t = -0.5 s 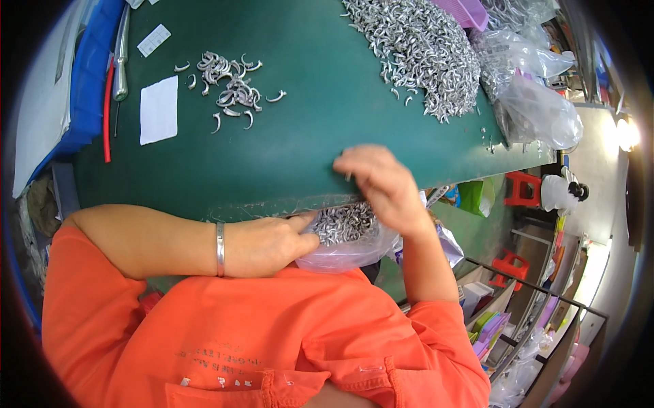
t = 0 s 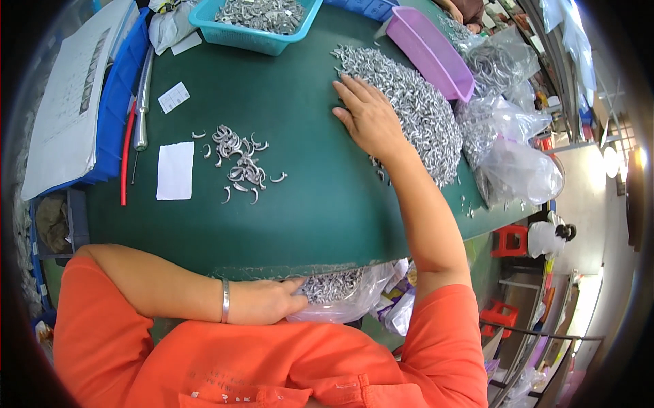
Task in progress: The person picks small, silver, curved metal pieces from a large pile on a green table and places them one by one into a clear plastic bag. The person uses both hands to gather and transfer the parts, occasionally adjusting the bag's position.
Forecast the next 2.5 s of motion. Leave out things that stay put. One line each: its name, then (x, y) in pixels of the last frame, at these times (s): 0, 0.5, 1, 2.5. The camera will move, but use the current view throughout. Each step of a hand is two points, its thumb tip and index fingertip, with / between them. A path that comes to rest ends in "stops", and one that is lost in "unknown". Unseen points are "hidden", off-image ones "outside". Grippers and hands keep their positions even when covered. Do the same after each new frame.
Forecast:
small bunch of curved silver metal pieces: hidden (375, 188) (342, 208) (339, 209)
left hand: (288, 315)/(298, 306) (287, 312)/(294, 306) (274, 310)/(287, 303) (272, 306)/(289, 302)
right hand: (339, 112)/(340, 92) (389, 190)/(385, 171) (377, 244)/(368, 228) (350, 269)/(363, 263)

